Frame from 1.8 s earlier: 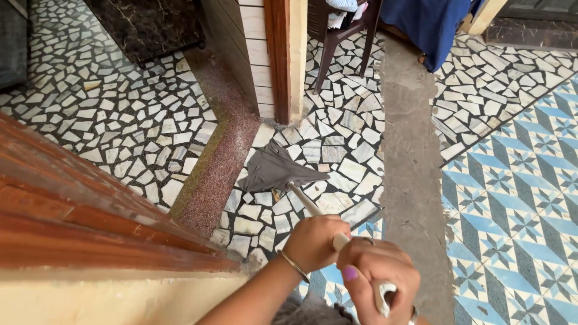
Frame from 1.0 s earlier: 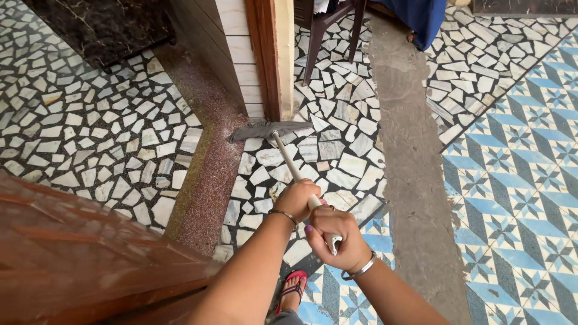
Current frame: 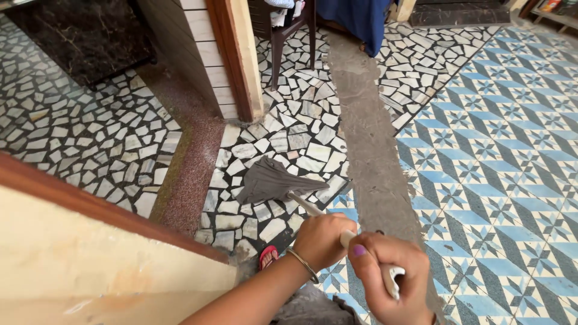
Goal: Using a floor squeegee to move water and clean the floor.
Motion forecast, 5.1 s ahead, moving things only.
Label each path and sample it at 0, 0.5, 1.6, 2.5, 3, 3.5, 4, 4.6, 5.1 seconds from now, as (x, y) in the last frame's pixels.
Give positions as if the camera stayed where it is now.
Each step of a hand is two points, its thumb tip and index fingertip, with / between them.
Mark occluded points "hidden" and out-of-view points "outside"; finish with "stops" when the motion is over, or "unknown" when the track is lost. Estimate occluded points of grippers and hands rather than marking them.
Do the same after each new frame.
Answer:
white-handled floor squeegee with grey cloth: (310, 208) (320, 128) (329, 88) (337, 103) (332, 67) (317, 68) (359, 73) (349, 60) (347, 92)
left hand: (355, 237)/(347, 239) (342, 165)/(339, 166) (354, 121)/(353, 120) (361, 121)/(359, 116) (366, 65)/(356, 68) (329, 71)/(326, 72) (349, 82)/(347, 85) (347, 45)/(343, 50) (338, 87)/(336, 89)
right hand: (358, 245)/(358, 265) (342, 157)/(345, 169) (365, 106)/(358, 100) (413, 92)/(405, 94) (399, 15)/(392, 23) (370, 9)/(367, 17) (384, 12)/(385, 14) outside (367, 18)/(370, 22)

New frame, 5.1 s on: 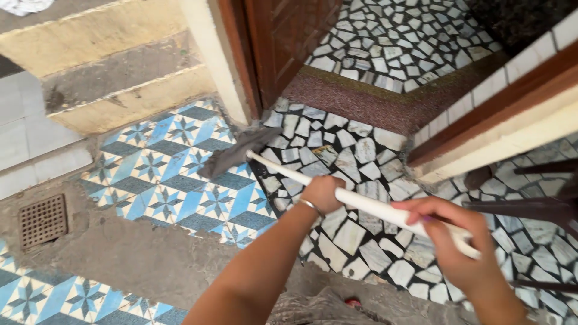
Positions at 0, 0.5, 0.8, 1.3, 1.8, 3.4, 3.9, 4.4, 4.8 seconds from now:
white-handled floor squeegee with grey cloth: (296, 177) (239, 180) (215, 167) (236, 134) (175, 164) outside (221, 316) outside (388, 320)
left hand: (345, 202)/(342, 199) (281, 196)/(282, 194) (261, 185)/(254, 181) (275, 155)/(276, 153) (224, 180)/(222, 176) outside (282, 320)/(281, 314) outside outside
right hand: (431, 225)/(416, 227) (345, 212)/(336, 213) (305, 201)/(297, 199) (327, 160)/(320, 162) (260, 174)/(255, 175) unknown

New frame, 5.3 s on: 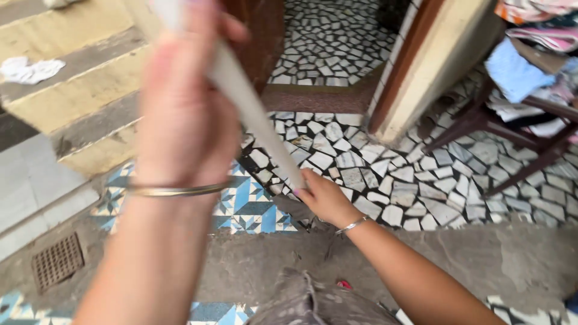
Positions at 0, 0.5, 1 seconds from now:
white-handled floor squeegee with grey cloth: (282, 158) (218, 184) (240, 227)
left hand: (200, 8)/(220, 23) (304, 205)/(294, 183) (281, 216)/(260, 229)
right hand: (295, 192)/(299, 177) (229, 208)/(227, 164) (270, 201)/(263, 196)

